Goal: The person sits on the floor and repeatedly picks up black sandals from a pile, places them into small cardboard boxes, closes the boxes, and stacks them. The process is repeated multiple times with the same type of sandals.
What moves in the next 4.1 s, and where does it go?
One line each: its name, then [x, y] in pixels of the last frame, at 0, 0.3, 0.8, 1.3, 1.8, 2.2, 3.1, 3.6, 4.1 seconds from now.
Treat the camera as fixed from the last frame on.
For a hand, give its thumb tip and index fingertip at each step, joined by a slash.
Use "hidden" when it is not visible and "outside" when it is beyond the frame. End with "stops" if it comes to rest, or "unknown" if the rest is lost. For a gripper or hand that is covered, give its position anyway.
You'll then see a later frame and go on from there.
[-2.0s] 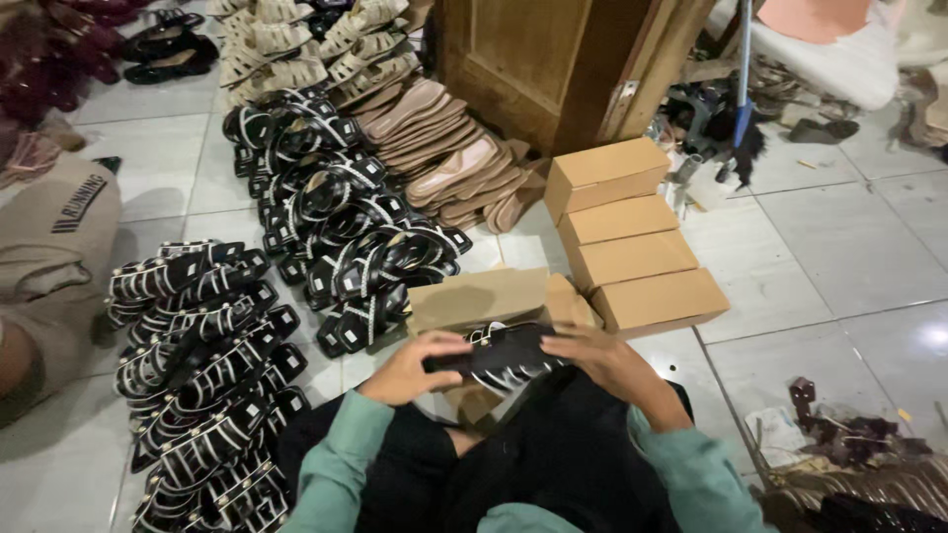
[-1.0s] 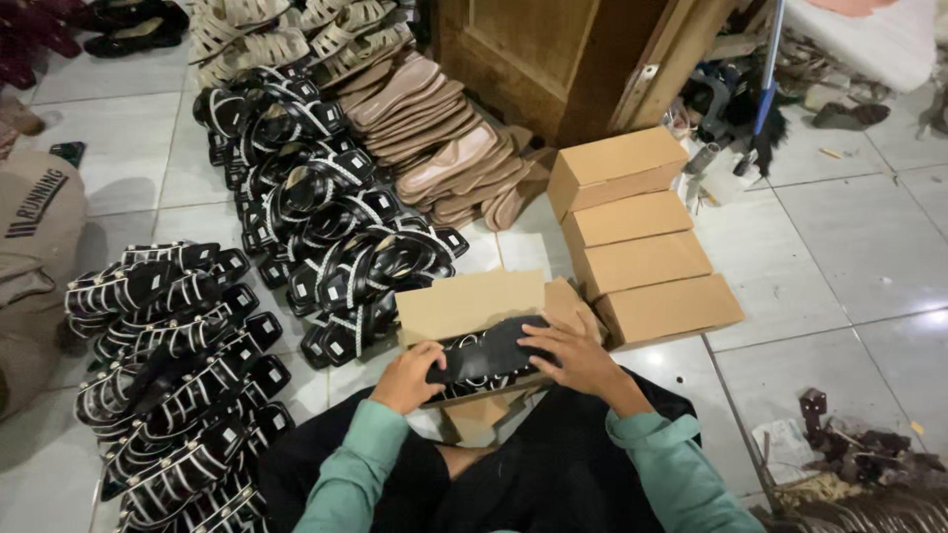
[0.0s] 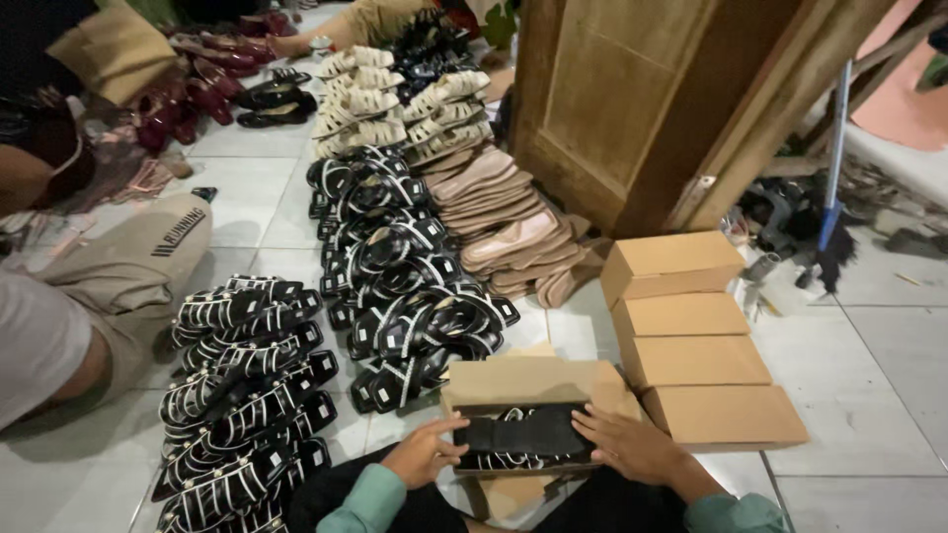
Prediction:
brown cardboard shoe box: [521, 417] [516, 407] [523, 410] [514, 401] [536, 411] [529, 414] [602, 379] [706, 297] [692, 291]
brown cardboard shoe box: hidden hidden hidden hidden hidden hidden [539, 435] [539, 435] [587, 415]
left hand: [453, 461]/[465, 449] [459, 455]/[477, 432] [479, 458]/[479, 429] [481, 451]/[450, 398] [480, 442]/[472, 414] [499, 459]/[506, 443] [500, 461]/[504, 446] [558, 454]/[559, 445] [554, 472]/[554, 458]
right hand: [597, 456]/[579, 421] [582, 446]/[565, 411] [567, 439]/[557, 412] [489, 377]/[483, 338] [546, 453]/[518, 425] [549, 457]/[522, 431] [650, 376]/[649, 360] [680, 325]/[694, 283] [668, 386]/[690, 359]

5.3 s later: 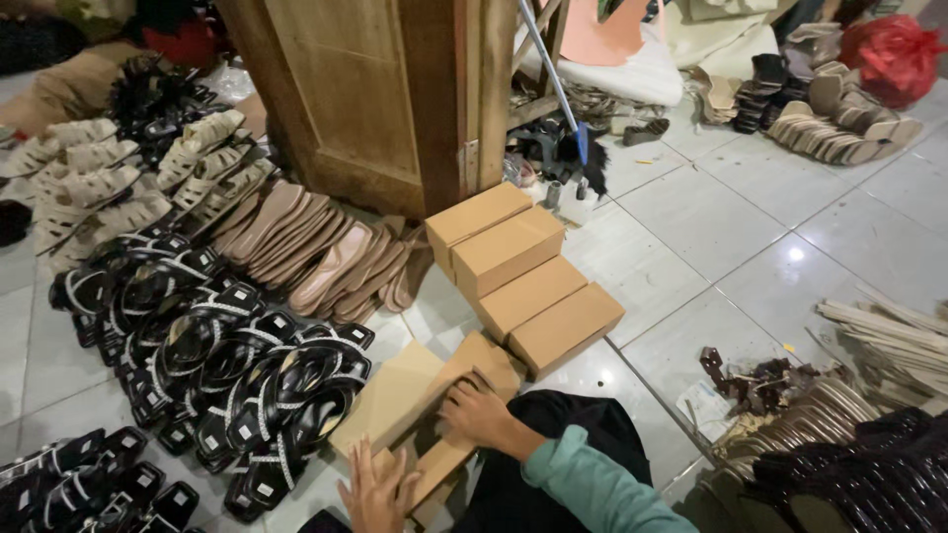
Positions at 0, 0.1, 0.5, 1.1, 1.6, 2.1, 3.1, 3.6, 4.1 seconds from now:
brown cardboard shoe box: [444, 419] [440, 424] [435, 436] [430, 428] [393, 445] [375, 424] [401, 422] stops
left hand: [401, 479]/[397, 462] [402, 484]/[404, 471] [394, 481]/[393, 471] [401, 463]/[380, 455] [317, 460]/[334, 464] outside outside outside [432, 315]/[411, 271]
right hand: [441, 423]/[446, 405] [453, 418]/[446, 408] [473, 441]/[465, 428] [457, 420]/[457, 382] [461, 445]/[457, 432] [431, 445]/[426, 419] outside [510, 436]/[510, 425] [518, 387]/[519, 383]

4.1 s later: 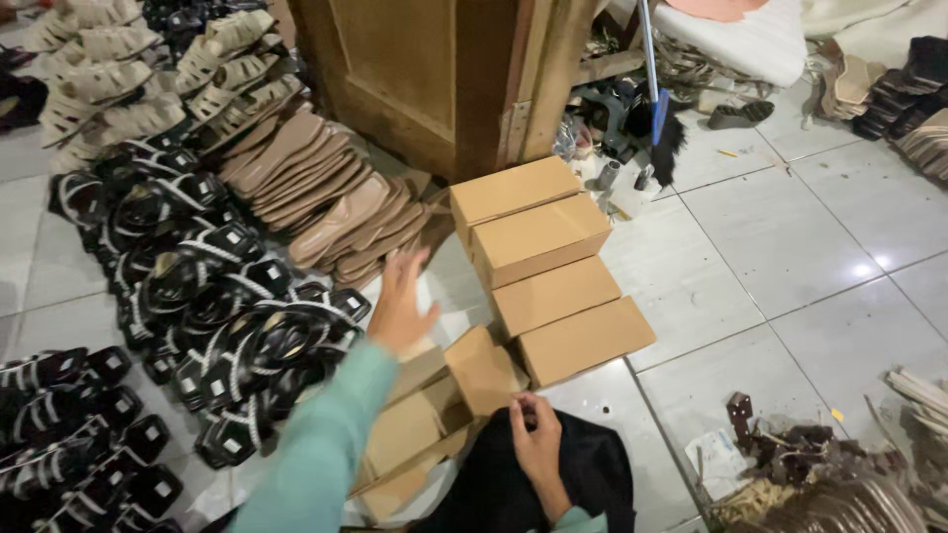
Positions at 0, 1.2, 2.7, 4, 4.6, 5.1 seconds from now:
brown cardboard shoe box: [514, 192] [369, 486] outside outside outside outside
black sandals with white straps: hidden hidden outside outside [355, 436] [369, 431]
left hand: [438, 307]/[424, 254] outside/[231, 495] outside outside outside [330, 479]/[315, 433]
right hand: [515, 404]/[518, 399] [505, 448]/[491, 415] outside outside [372, 434]/[372, 416] [409, 396]/[410, 367]

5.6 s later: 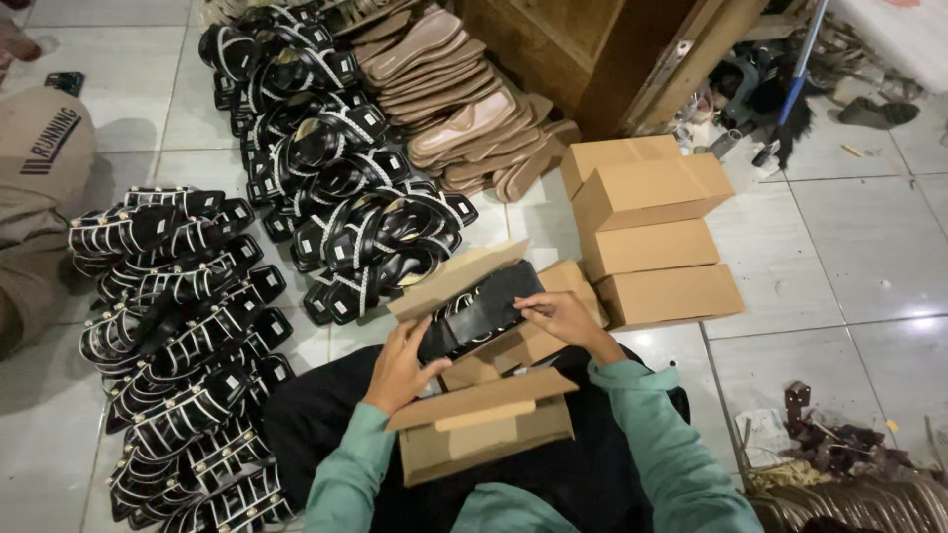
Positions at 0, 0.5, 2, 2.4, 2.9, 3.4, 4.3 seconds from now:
left hand: [442, 356]/[429, 319] [431, 363]/[431, 334] [424, 368]/[440, 348] [472, 398]/[470, 407] [450, 367]/[420, 334] [450, 367]/[426, 333] [449, 360]/[415, 345]
right hand: [525, 313]/[518, 301] [520, 308]/[515, 280] [543, 330]/[525, 295] [532, 334]/[523, 290] [531, 342]/[529, 300] [524, 330]/[520, 304] [510, 364]/[473, 330]

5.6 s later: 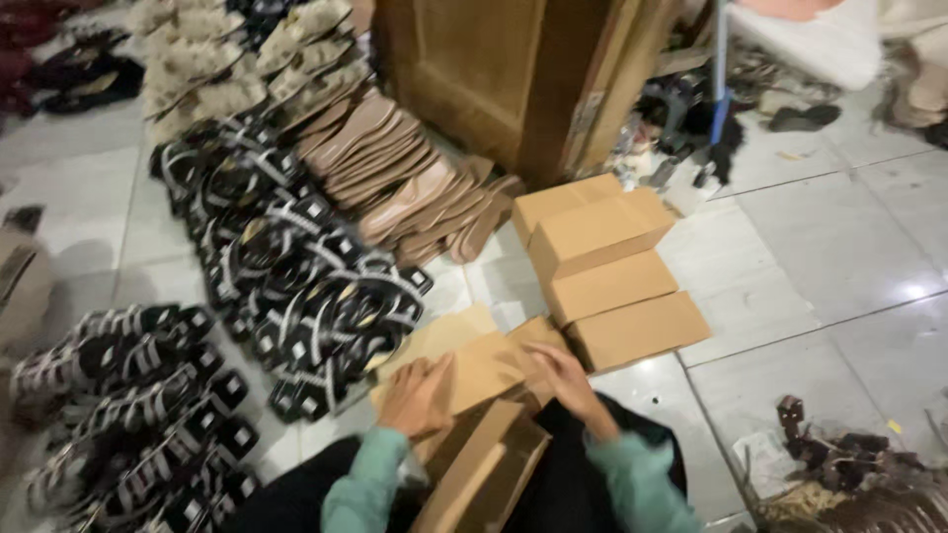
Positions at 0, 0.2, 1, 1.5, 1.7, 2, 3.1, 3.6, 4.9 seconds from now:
brown cardboard shoe box: [459, 378] [478, 331] [564, 187] stops
brown cardboard shoe box: [481, 471] [481, 471] [503, 420] [423, 425] [440, 371] [420, 352] [445, 338] [445, 338] [443, 357]
black sandal with white straps: outside outside outside outside outside outside [396, 399] [440, 368] [441, 368]
black sandal with white straps: outside outside outside outside outside outside [441, 402] [563, 398] [453, 383]
left hand: [452, 427]/[447, 353] [478, 372]/[464, 299] [497, 318]/[504, 298] [367, 438]/[369, 436] [365, 367]/[344, 364] outside [313, 409]/[331, 382] [390, 379]/[406, 345] [409, 402]/[407, 384]
right hand: [538, 359]/[527, 347] [605, 383]/[590, 378] [545, 388]/[543, 363] [509, 389]/[508, 375] [514, 378]/[521, 360] [492, 392]/[506, 371] [496, 364]/[485, 355] [610, 406]/[592, 390] [500, 386]/[484, 374]

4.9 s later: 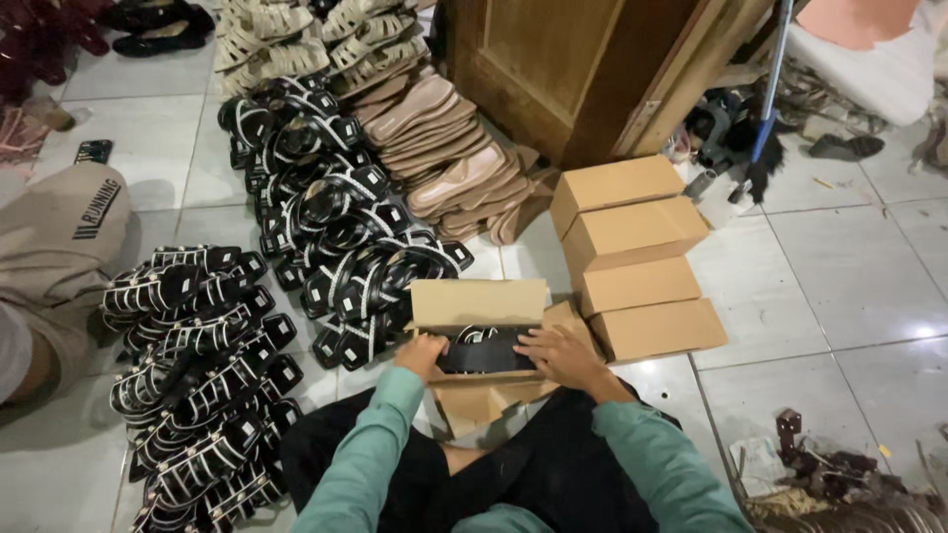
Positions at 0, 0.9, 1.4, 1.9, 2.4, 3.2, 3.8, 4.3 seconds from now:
brown cardboard shoe box: [478, 329] [479, 333] [484, 337] [483, 336] [484, 337] [483, 337] [482, 335] [484, 349]
left hand: [441, 368]/[441, 351] [439, 388]/[447, 371] [438, 396]/[445, 392] [539, 395]/[546, 387] [545, 387]/[545, 382] [437, 382]/[427, 346] [441, 382]/[413, 339] [447, 387]/[443, 364]
right hand: [531, 361]/[517, 349] [533, 365]/[521, 337] [531, 365]/[520, 339] [534, 358]/[525, 343] [535, 356]/[525, 343] [533, 370]/[528, 346] [446, 316]/[437, 276] [524, 391]/[488, 364]

